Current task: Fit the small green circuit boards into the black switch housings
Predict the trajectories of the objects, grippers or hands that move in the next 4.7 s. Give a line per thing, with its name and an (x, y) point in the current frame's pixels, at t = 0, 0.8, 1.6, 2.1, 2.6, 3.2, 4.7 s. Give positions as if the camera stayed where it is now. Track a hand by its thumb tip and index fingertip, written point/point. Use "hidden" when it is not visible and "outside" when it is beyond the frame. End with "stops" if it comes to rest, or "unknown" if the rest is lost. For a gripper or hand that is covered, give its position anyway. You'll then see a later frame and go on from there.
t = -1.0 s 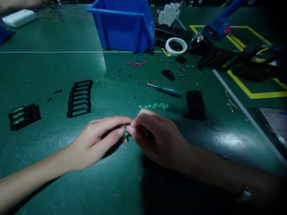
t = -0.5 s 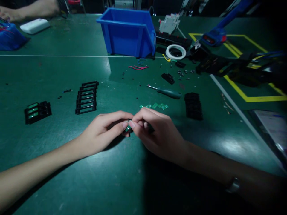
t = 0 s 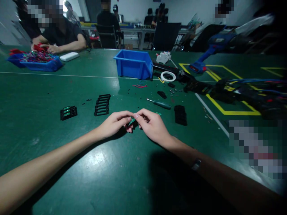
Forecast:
black switch housing with green circuit board: (132, 121) (131, 127) (132, 123) (134, 123) (134, 123) stops
left hand: (132, 118)/(138, 119) (133, 121)/(132, 126) (133, 125)/(135, 119) (134, 127)/(136, 120) (134, 128)/(136, 122) (134, 130)/(136, 123) (134, 123)/(137, 124)
right hand: (135, 116)/(135, 120) (132, 132)/(132, 126) (135, 128)/(134, 120) (136, 128)/(134, 121) (135, 129)/(132, 123) (136, 130)/(133, 126) (136, 128)/(134, 129)

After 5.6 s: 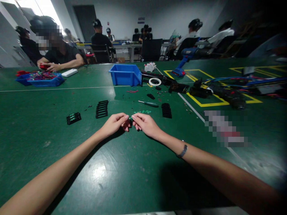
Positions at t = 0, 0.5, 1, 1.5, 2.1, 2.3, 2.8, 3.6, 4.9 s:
left hand: (129, 116)/(130, 123) (129, 117)/(130, 123) (129, 116)/(129, 123) (129, 117)/(129, 122) (128, 118)/(130, 122) (129, 117)/(130, 122) (129, 119)/(130, 122) (129, 119)/(129, 122) (129, 123)/(129, 123)
right hand: (132, 117)/(131, 121) (132, 117)/(131, 121) (132, 117)/(130, 121) (132, 117)/(131, 122) (132, 117)/(130, 121) (130, 121)/(130, 120) (129, 122)/(130, 121) stops

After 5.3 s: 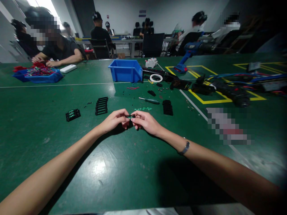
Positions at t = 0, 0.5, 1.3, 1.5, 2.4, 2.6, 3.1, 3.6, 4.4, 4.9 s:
left hand: (129, 120)/(129, 120) (131, 120)/(128, 120) (135, 127)/(129, 128) (135, 127)/(127, 129) (134, 126)/(134, 118) stops
right hand: (131, 120)/(131, 120) (131, 118)/(131, 119) (132, 117)/(130, 117) (132, 118)/(129, 117) (132, 117)/(129, 114) stops

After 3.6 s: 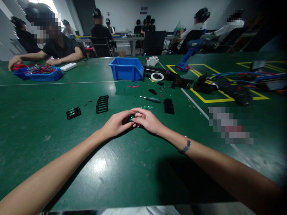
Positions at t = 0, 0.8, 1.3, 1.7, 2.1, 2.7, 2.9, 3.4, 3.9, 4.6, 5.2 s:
black rectangular switch frame: (102, 112) (102, 112) (102, 112) (102, 112) (102, 112) (102, 112) (102, 112) (102, 112) (102, 112) (103, 111) (114, 123)
left hand: (135, 124)/(136, 114) (134, 123)/(135, 115) (134, 124)/(136, 116) (135, 124)/(135, 115) (135, 121)/(131, 116) (134, 122)/(132, 117) (135, 124)/(132, 115) (122, 112)/(122, 113) (106, 113)/(108, 113) (107, 116)/(107, 115) (119, 127)/(119, 118)
right hand: (133, 120)/(129, 113) (134, 121)/(129, 111) (133, 121)/(129, 112) (134, 121)/(129, 112) (131, 121)/(129, 113) (133, 114)/(133, 112) (134, 114)/(133, 112) (129, 122)/(126, 112) (129, 124)/(125, 115) (128, 124)/(130, 118) (128, 127)/(129, 123)

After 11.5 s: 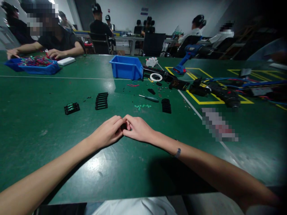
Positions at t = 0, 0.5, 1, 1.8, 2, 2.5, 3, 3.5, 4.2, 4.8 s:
black switch housing with green circuit board: (124, 125) (123, 121) (123, 122) (118, 124) (117, 122) (118, 124) (112, 118) (111, 118) (111, 117) hidden
black rectangular switch frame: hidden (121, 123) (121, 123) (118, 126) (117, 124) (118, 125) (111, 120) (111, 120) (111, 119) hidden
green-handled screwdriver: (150, 99) (150, 99) (150, 99) (150, 99) (150, 99) (150, 97) (131, 103) (131, 115) (129, 117) (128, 121)
left hand: (122, 129)/(127, 126) (121, 129)/(125, 119) (123, 128)/(124, 119) (122, 127)/(118, 125) (121, 126)/(119, 122) (120, 126)/(125, 120) (116, 119)/(120, 113) (117, 119)/(121, 114) (116, 119)/(121, 113) (118, 120)/(122, 123)
right hand: (126, 131)/(127, 127) (124, 128)/(122, 118) (124, 130)/(120, 117) (124, 126)/(120, 125) (134, 109)/(131, 108) (153, 100)/(153, 98) (137, 102)/(133, 104) (131, 112)/(133, 114) (128, 121)/(127, 118) (125, 123)/(125, 124)

